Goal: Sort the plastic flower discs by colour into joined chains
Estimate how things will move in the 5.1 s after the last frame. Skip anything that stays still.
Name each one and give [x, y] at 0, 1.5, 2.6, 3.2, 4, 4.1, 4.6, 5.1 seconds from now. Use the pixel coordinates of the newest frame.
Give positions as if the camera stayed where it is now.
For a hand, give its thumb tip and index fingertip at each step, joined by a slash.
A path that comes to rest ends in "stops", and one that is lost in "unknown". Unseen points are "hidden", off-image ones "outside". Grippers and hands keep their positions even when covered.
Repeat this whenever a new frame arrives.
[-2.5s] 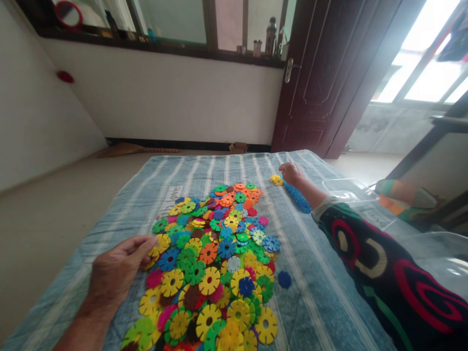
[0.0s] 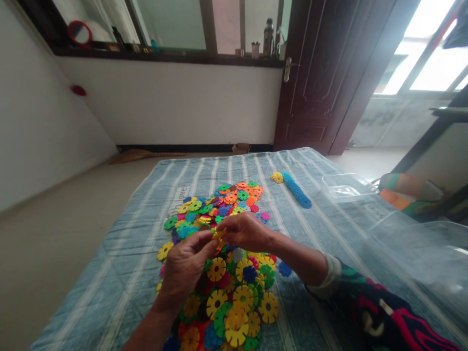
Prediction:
yellow flower disc: [216, 234] [276, 178] stops
yellow flower disc: hidden hidden hidden hidden hidden [280, 256] [267, 274] [284, 188]
left hand: [220, 242]/[216, 236] [210, 239]/[208, 241] [247, 276]/[248, 268] [246, 280]/[246, 271] [240, 277]/[244, 283] [241, 276]/[245, 282] [259, 272]/[261, 279] [252, 299]/[258, 287]
right hand: [221, 239]/[215, 240] [283, 177]/[276, 176] [275, 246]/[271, 242] [277, 246]/[273, 242] [277, 249]/[272, 248] [275, 253]/[270, 252] [262, 272]/[260, 279] [288, 187]/[284, 190]

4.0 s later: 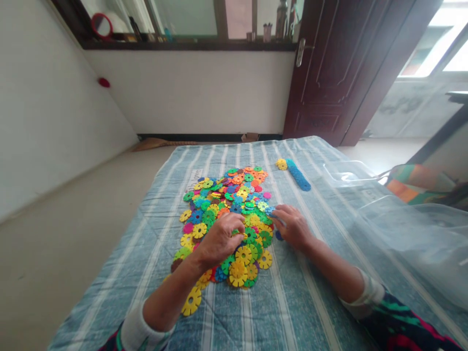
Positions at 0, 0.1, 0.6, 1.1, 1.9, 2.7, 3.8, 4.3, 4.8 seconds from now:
yellow flower disc: hidden [271, 219] [258, 224] [282, 170] [280, 164] stops
left hand: [240, 234]/[243, 238] [241, 232]/[243, 237] [254, 229]/[255, 234] [248, 248]/[253, 241] [243, 259]/[254, 245] [239, 275]/[249, 265] [236, 243]/[233, 240] [238, 238]/[238, 242] [243, 246]/[243, 244]
right hand: [272, 219]/[268, 218] [269, 221]/[266, 221] [257, 231]/[256, 236] [287, 170]/[284, 173] [286, 160]/[283, 161] [275, 215]/[272, 219] [261, 238]/[257, 243] [258, 242]/[253, 243] [260, 230]/[256, 236]

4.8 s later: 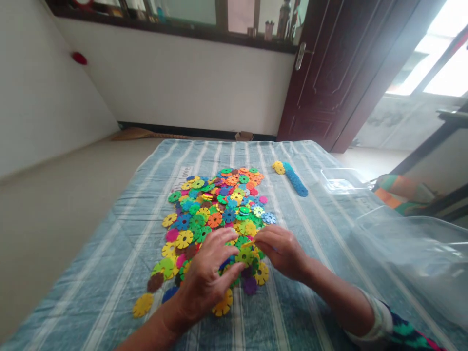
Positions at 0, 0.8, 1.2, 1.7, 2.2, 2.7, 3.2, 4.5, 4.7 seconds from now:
yellow flower disc: [249, 243] [279, 169] stops
left hand: [239, 260]/[240, 257] [232, 261]/[237, 261] [234, 260]/[238, 259] [252, 288]/[261, 266] [257, 290]/[261, 264] [248, 269]/[253, 254] [245, 264]/[251, 252] stops
right hand: [259, 241]/[254, 248] [285, 168]/[283, 171] [283, 172]/[280, 176] [266, 236]/[262, 233] [265, 246]/[258, 237] [263, 251]/[257, 243] [273, 216]/[273, 218] [264, 217]/[265, 222] [262, 243]/[263, 244]

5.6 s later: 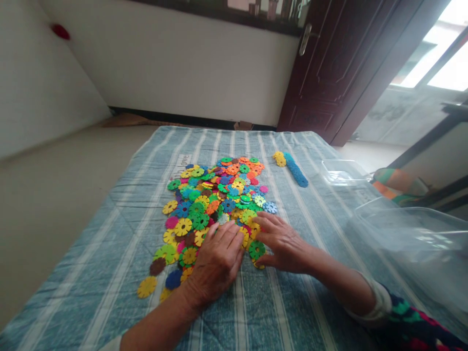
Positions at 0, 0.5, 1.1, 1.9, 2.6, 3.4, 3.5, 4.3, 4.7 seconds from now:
green flower disc: [256, 251] [256, 251] [253, 243] [255, 240] [245, 242] [248, 249] [248, 249] [249, 245] [236, 234]
left hand: [242, 245]/[246, 235] [240, 245]/[245, 235] [236, 239]/[240, 234] [204, 227]/[204, 219] [240, 238]/[238, 239] [249, 248]/[252, 249] [249, 249]/[253, 249] [232, 235]/[230, 243] [238, 236]/[232, 247]
right hand: [258, 265]/[255, 243] [258, 265]/[252, 244] [258, 246]/[256, 253] [261, 243]/[258, 250] [258, 239]/[259, 251] [249, 242]/[253, 252] [248, 244]/[253, 254] [251, 238]/[253, 248] [236, 243]/[235, 233]

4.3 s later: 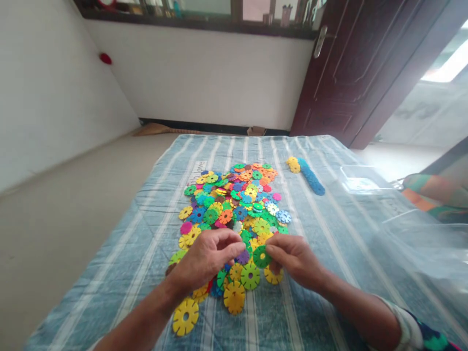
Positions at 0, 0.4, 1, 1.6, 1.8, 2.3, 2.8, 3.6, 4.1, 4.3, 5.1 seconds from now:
green flower disc: [262, 256] [248, 245] [244, 222] [279, 160] [279, 162] hidden hidden hidden hidden hidden hidden
green flower disc: [267, 166] [267, 166] [267, 166] [267, 166] [267, 166] [267, 166] [262, 164] [269, 162] [278, 161] stops
left hand: [244, 246]/[243, 252] [251, 247]/[245, 257] [232, 225]/[230, 235] [191, 195]/[191, 198] [191, 190]/[190, 193] [183, 191]/[182, 193] [183, 191]/[182, 194] [186, 191]/[184, 193] stops
right hand: [264, 249]/[266, 259] [249, 253]/[248, 243] [246, 222]/[244, 218] [278, 165]/[278, 160] [279, 167]/[278, 161] [270, 166]/[265, 160] [264, 170]/[259, 165] [272, 167]/[266, 162] [279, 164]/[274, 157] [279, 166]/[275, 159] [254, 179]/[246, 173]

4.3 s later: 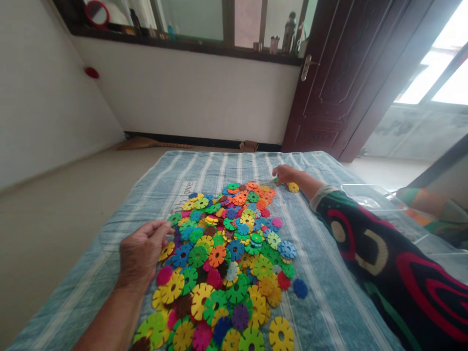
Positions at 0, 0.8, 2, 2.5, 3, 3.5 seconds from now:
green flower disc: [253, 197] [250, 196] [280, 181] stops
right hand: [278, 184]/[273, 177] [252, 201]/[243, 194] [278, 174]/[276, 174] [283, 186]/[274, 179] [282, 185]/[274, 182] [266, 202]/[260, 198]

